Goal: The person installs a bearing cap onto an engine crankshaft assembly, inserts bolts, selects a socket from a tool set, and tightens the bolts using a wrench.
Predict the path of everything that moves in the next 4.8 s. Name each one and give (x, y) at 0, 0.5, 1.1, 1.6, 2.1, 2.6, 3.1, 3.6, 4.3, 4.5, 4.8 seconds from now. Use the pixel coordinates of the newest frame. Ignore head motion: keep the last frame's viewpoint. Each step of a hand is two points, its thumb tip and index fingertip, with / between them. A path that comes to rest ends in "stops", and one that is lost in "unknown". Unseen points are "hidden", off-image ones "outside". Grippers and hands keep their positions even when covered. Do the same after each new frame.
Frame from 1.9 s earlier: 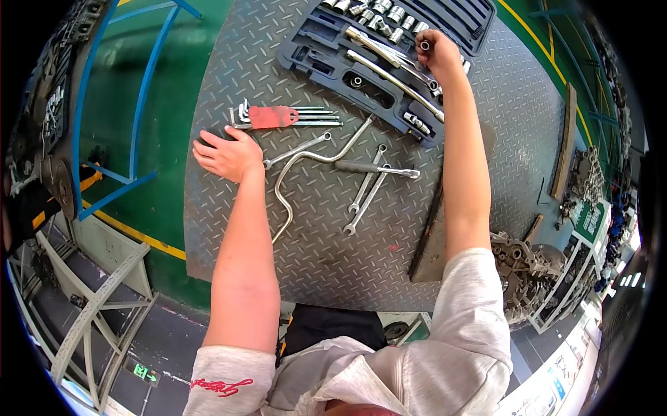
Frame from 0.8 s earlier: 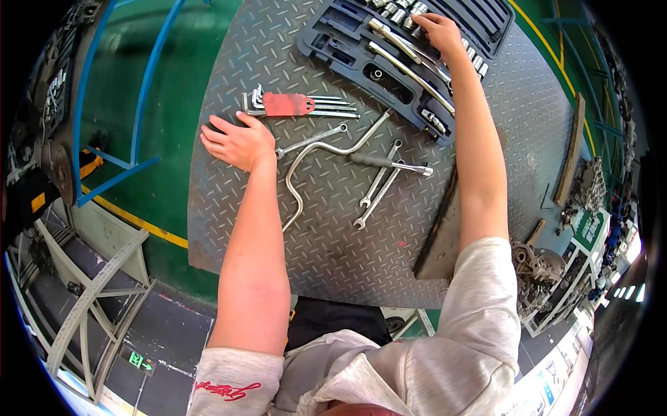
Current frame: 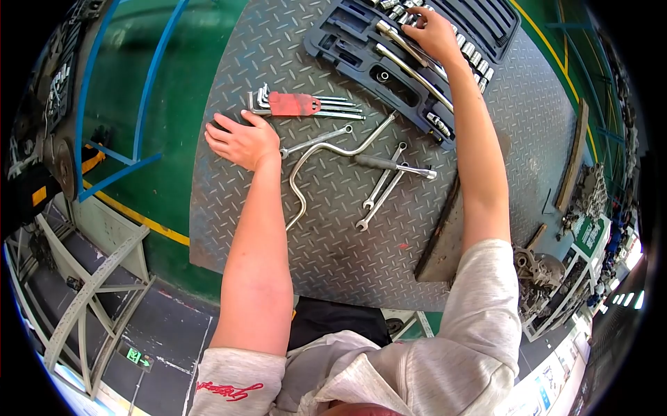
long chrome socket: hidden hidden hidden (412, 4) (382, 122) (394, 85) (500, 71) (475, 315) (525, 329) (521, 321) (521, 320)
right hand: (406, 28)/(410, 12) (403, 21)/(409, 9) (396, 6)/(409, 13) (414, 12)/(411, 16) (393, 139)/(395, 129) (404, 95)/(406, 94) (496, 50)/(487, 49) (491, 295)/(479, 306) (522, 333)/(528, 328) (518, 326)/(525, 321) (521, 322)/(524, 321)

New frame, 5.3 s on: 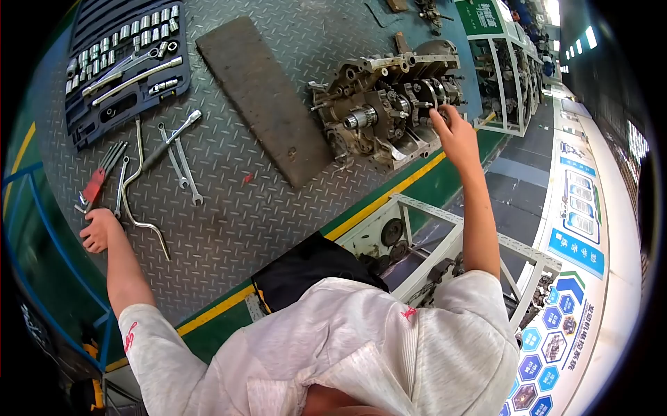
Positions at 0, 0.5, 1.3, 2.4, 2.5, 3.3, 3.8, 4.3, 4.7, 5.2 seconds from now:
long chrome socket: (440, 111) hidden hidden (173, 29) (173, 30) (159, 30) (154, 36) (156, 32) (154, 35) hidden
right hand: (434, 114)/(439, 118) (429, 119)/(444, 129) (437, 109)/(445, 111) (172, 40)/(173, 24) (170, 41)/(176, 23) (160, 31)/(159, 21) (160, 38)/(162, 28) (155, 36)/(162, 31) (157, 31)/(160, 25) (129, 57)/(137, 29)

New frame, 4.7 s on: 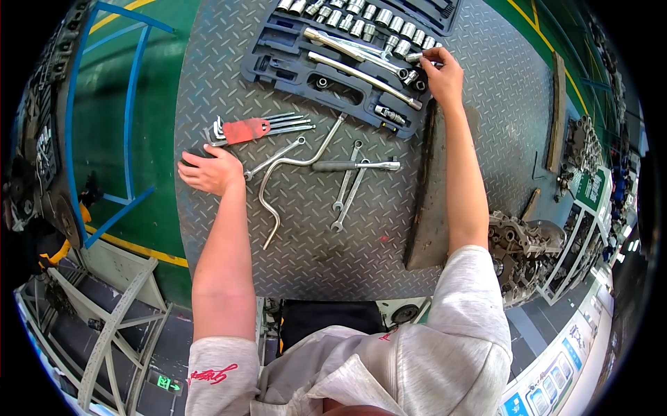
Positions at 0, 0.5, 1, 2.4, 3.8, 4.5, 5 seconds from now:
left hand: (206, 145)/(183, 154) (205, 146)/(185, 156) (209, 146)/(193, 157) (419, 214)/(412, 196) (468, 193)/(471, 176) (453, 247)/(447, 232) (249, 343)/(244, 338)
right hand: (422, 59)/(426, 55) (387, 57)/(413, 39) (394, 58)/(421, 44) (427, 294)/(437, 279) (534, 280)/(536, 274) (538, 276)/(536, 271) (444, 299)/(447, 289)

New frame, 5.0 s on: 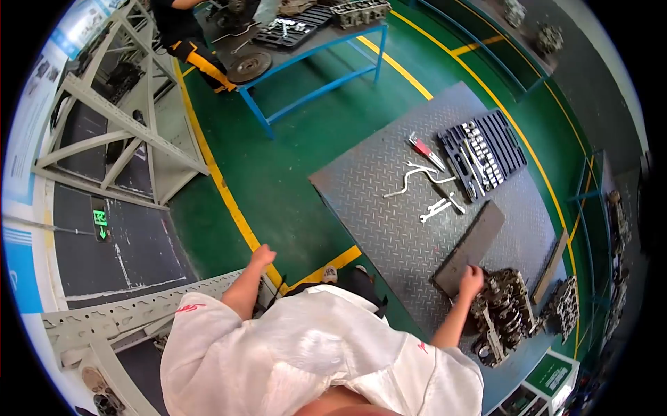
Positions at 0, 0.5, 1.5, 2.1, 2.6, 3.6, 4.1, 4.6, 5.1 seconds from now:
left hand: (275, 253)/(269, 250) (239, 243)/(236, 246) (245, 78)/(244, 81) (272, 32)/(268, 33) (273, 32)/(267, 31) (290, 26)/(288, 27) stops
right hand: (471, 268)/(472, 266) (383, 156)/(385, 158) (334, 105)/(335, 110) (375, 51)/(376, 55) (359, 29)/(361, 33) (342, 12)/(344, 14) (344, 11)/(346, 14) (347, 17)/(348, 20) (349, 17)/(351, 20)

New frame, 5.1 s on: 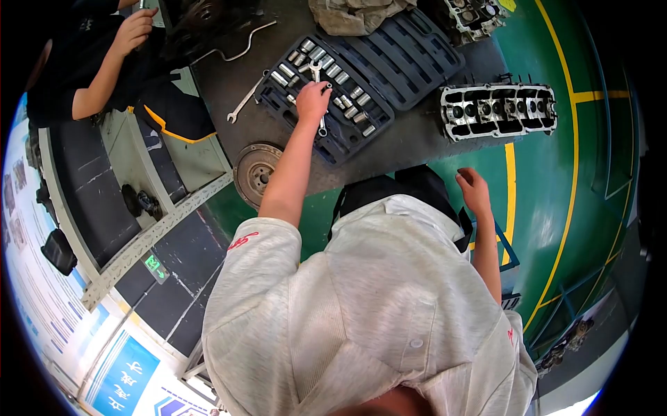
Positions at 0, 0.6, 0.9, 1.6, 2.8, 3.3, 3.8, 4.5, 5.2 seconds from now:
black bit socket: (326, 86) (320, 90) (317, 94) (312, 102) (314, 104) (324, 104) (322, 112) (349, 131) (344, 134)
left hand: (330, 91)/(327, 86) (326, 89)/(320, 89) (317, 78)/(309, 78) (317, 102)/(312, 104) (311, 100)/(312, 102) (331, 102)/(323, 99) (327, 114)/(324, 109) (360, 132)/(352, 130) (348, 138)/(345, 131)
right hand: (459, 176)/(460, 172) (458, 175)/(460, 170) (455, 178)/(457, 173) (453, 170)/(455, 164) (465, 180)/(467, 175) (470, 227)/(469, 229) (470, 198)/(468, 197) (462, 215)/(460, 215) (463, 185)/(463, 184)

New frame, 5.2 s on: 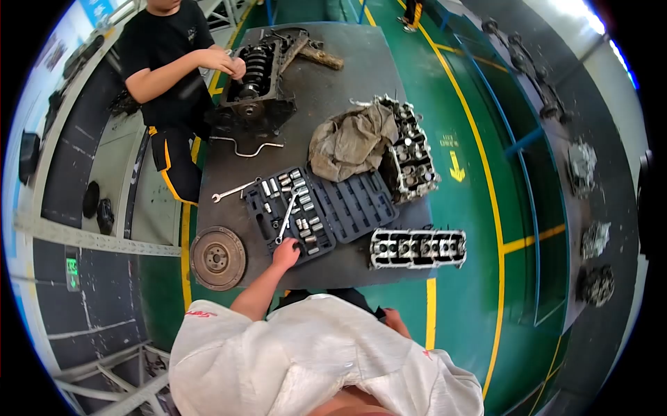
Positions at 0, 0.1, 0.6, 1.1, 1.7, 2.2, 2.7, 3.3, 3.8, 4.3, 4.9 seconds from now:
black bit socket: (296, 245) (299, 251) hidden hidden hidden hidden hidden hidden hidden hidden (231, 391)
left hand: (298, 249)/(297, 244) (300, 255)/(299, 249) (286, 297)/(283, 297) (308, 361)/(306, 361) (304, 367)/(303, 367) (309, 373)/(315, 374) (294, 385)/(299, 384) (284, 368)/(289, 366) (273, 404)/(267, 395) (251, 397)/(256, 389) (229, 388)/(233, 386)
right hand: (379, 310)/(380, 310) (384, 299)/(382, 301) (388, 280)/(386, 286) (394, 292)/(393, 294) (385, 308)/(388, 311) (351, 293)/(355, 294) (231, 311)/(232, 310) (180, 336)/(182, 333) (156, 352)/(157, 349) (168, 398)/(168, 395) outside

